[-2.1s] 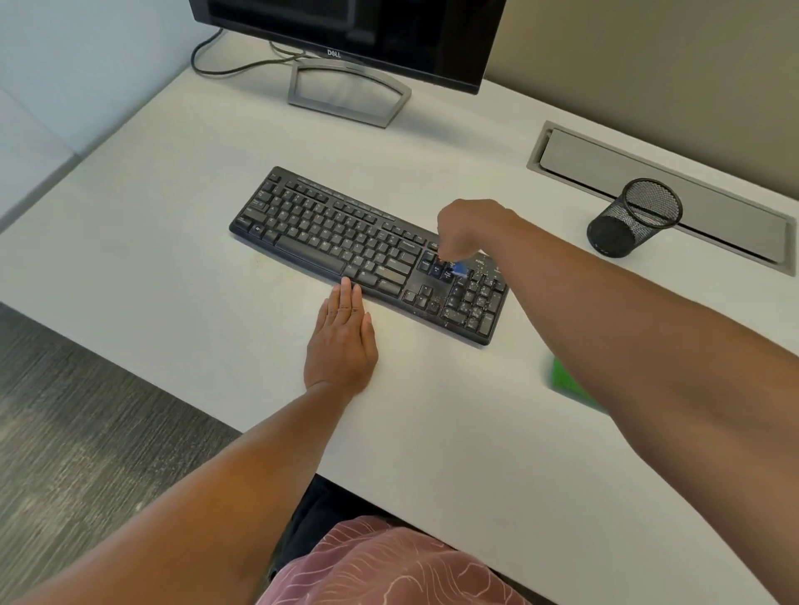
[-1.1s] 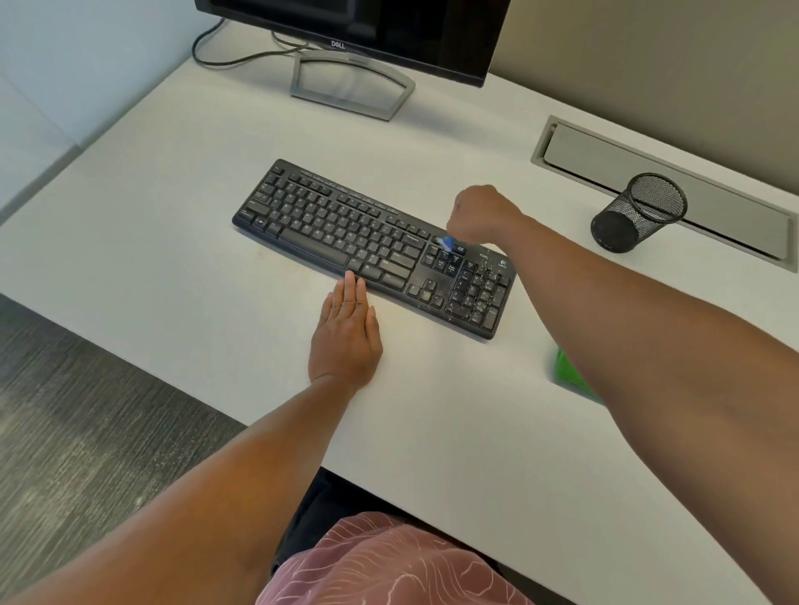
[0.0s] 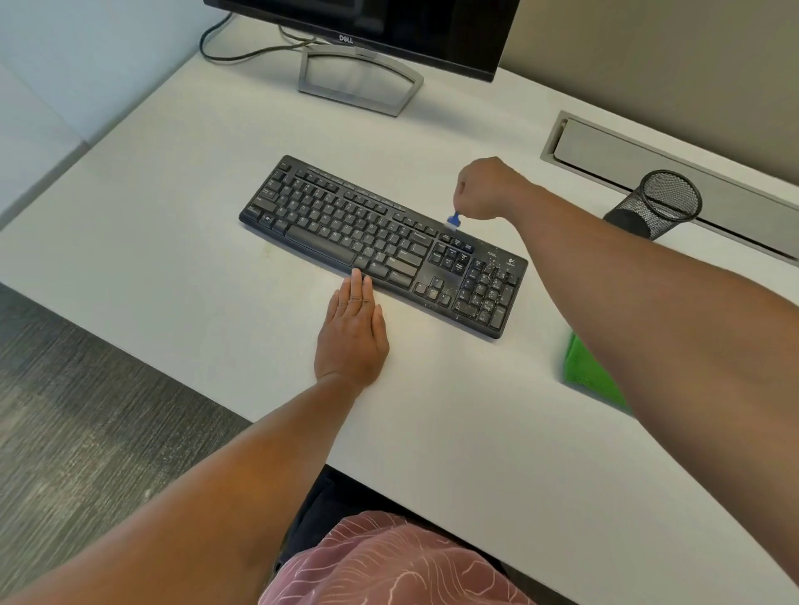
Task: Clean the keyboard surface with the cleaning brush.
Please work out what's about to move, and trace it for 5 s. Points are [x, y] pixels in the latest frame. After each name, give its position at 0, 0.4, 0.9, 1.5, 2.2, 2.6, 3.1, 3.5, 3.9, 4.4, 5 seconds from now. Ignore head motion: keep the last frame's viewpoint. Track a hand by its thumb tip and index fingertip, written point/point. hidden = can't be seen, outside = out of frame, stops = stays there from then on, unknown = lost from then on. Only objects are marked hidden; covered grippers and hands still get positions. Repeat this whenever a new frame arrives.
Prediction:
small blue cleaning brush: [454, 218] [479, 221] [454, 243] [451, 222] [448, 237] [443, 246] [446, 244] [457, 240] [436, 258] [419, 271] [425, 251]
right hand: [466, 203]/[470, 213] [494, 207]/[491, 214] [466, 224]/[470, 237] [462, 210]/[458, 212] [468, 225]/[461, 230] [446, 234]/[442, 244] [460, 227]/[453, 240] [469, 234]/[459, 244] [447, 259]/[446, 260] [430, 263]/[429, 268] [435, 246]/[445, 253]

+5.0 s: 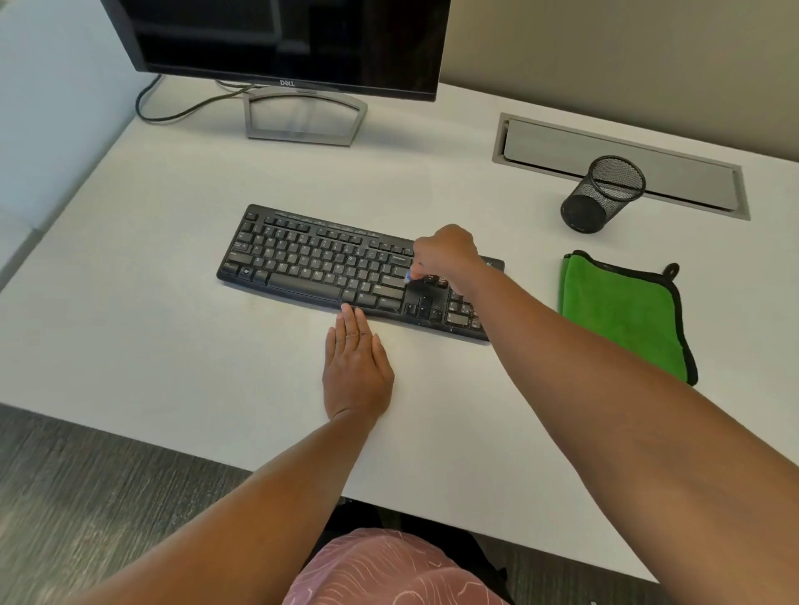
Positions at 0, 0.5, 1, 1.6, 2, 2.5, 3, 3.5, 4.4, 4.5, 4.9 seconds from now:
small blue cleaning brush: [409, 274] [406, 275] [406, 292] [380, 289] [383, 287] [402, 314] [409, 291] [394, 306] [429, 311] [430, 293] [439, 292]
right hand: [418, 268]/[428, 273] [413, 275]/[414, 276] [402, 287]/[407, 294] [390, 275]/[393, 285] [401, 276]/[402, 281] [411, 306]/[413, 306] [423, 281]/[422, 288] [397, 299]/[393, 303] [438, 300]/[438, 301] [443, 284]/[443, 289] [455, 276]/[455, 282]

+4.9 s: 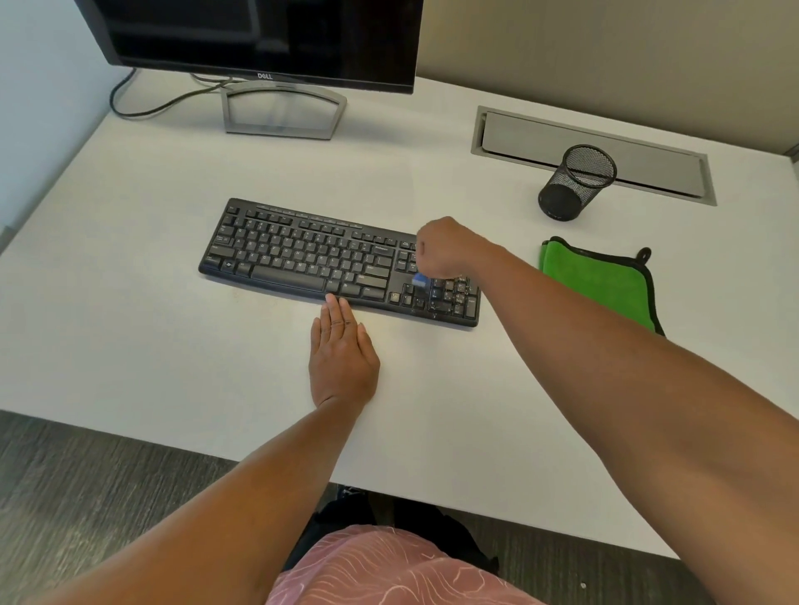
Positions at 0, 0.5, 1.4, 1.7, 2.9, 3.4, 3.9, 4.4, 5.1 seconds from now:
small blue cleaning brush: [421, 278] [431, 278] [415, 297] [426, 297] [395, 268] [392, 251] [370, 250] [361, 293] [384, 303]
right hand: [436, 262]/[436, 268] [442, 274]/[445, 281] [421, 287]/[419, 295] [433, 279]/[432, 284] [406, 269]/[402, 265] [401, 252]/[398, 249] [382, 247]/[383, 254] [368, 287]/[363, 285] [392, 298]/[395, 301]

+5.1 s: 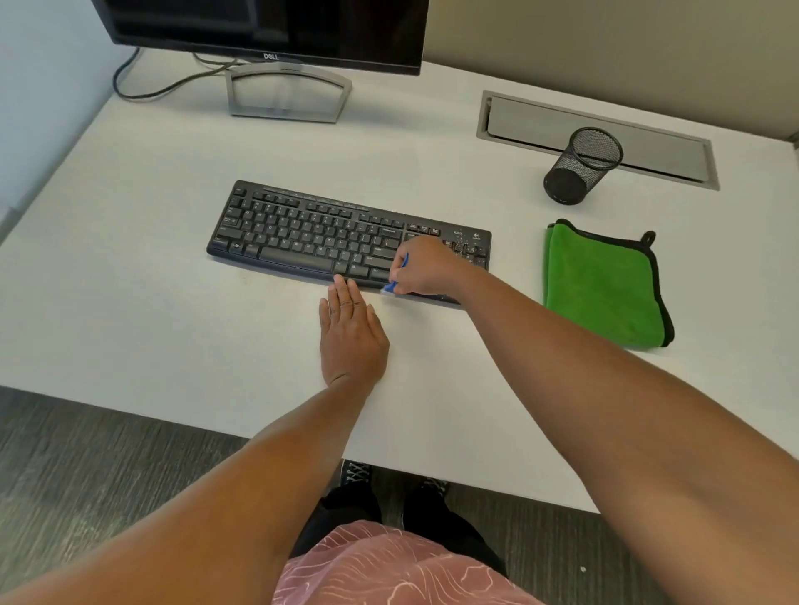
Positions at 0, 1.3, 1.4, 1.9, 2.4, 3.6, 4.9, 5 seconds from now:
small blue cleaning brush: [393, 283] [466, 280] [463, 263] [453, 242] [455, 233] [447, 232] [480, 241] [479, 244]
left hand: [365, 309]/[344, 281] [408, 315]/[388, 285] stops
right hand: [402, 278]/[404, 282] [472, 264]/[473, 270] [467, 256]/[463, 255] [464, 242]/[461, 238] [466, 230]/[466, 231] [456, 230]/[454, 226] [482, 229]/[482, 230] [480, 232]/[477, 227]

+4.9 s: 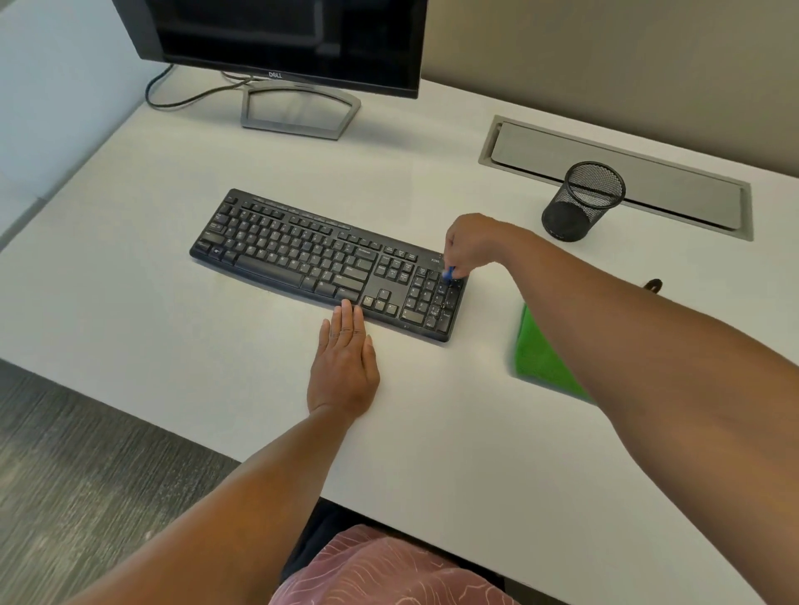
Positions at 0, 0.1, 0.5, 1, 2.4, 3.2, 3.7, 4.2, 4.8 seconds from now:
small blue cleaning brush: [449, 272] [446, 275] [443, 276] [448, 258] [430, 307] [404, 280] [438, 302] [447, 309] [385, 263]
left hand: [364, 340]/[353, 306] [365, 339]/[354, 306] [364, 339]/[352, 306] [365, 340]/[352, 307] [346, 343]/[324, 317] [346, 344]/[324, 316] [347, 344]/[324, 317] [343, 343]/[320, 317] [248, 291]/[220, 287]
right hand: [452, 260]/[454, 260] [448, 263]/[445, 258] [446, 274]/[448, 279] [450, 253]/[455, 264] [441, 299]/[440, 294] [416, 280]/[414, 279] [439, 285]/[443, 290] [433, 286]/[438, 292] [399, 256]/[395, 254]

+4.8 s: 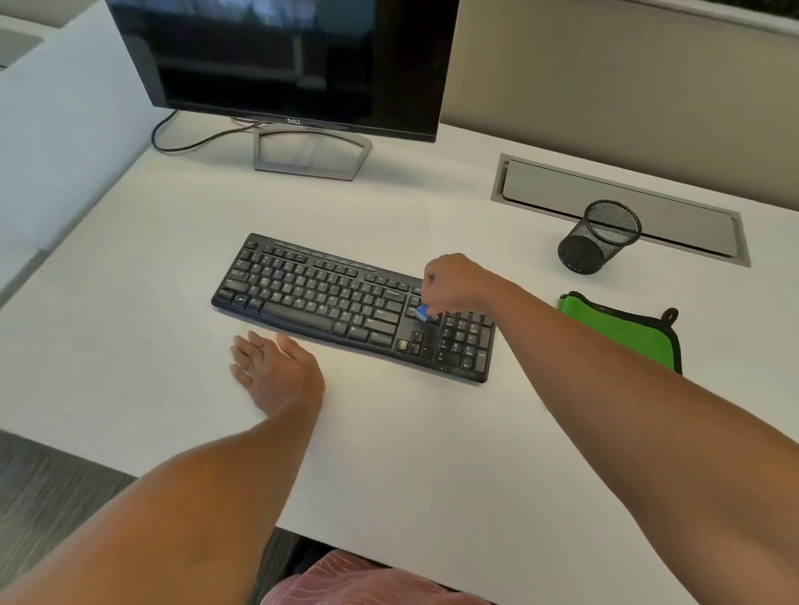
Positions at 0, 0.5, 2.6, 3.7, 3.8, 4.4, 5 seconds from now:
small blue cleaning brush: [423, 308] [379, 300] [373, 291] [374, 328] [346, 317] [350, 339] [377, 341]
left hand: [277, 340]/[246, 337] [287, 337]/[249, 334] [292, 335]/[256, 324] stops
right hand: [437, 300]/[434, 299] [368, 286]/[385, 292] [368, 276]/[370, 269] [371, 312]/[374, 316] [351, 312]/[361, 313] [359, 330]/[362, 330] [373, 321]/[385, 330]

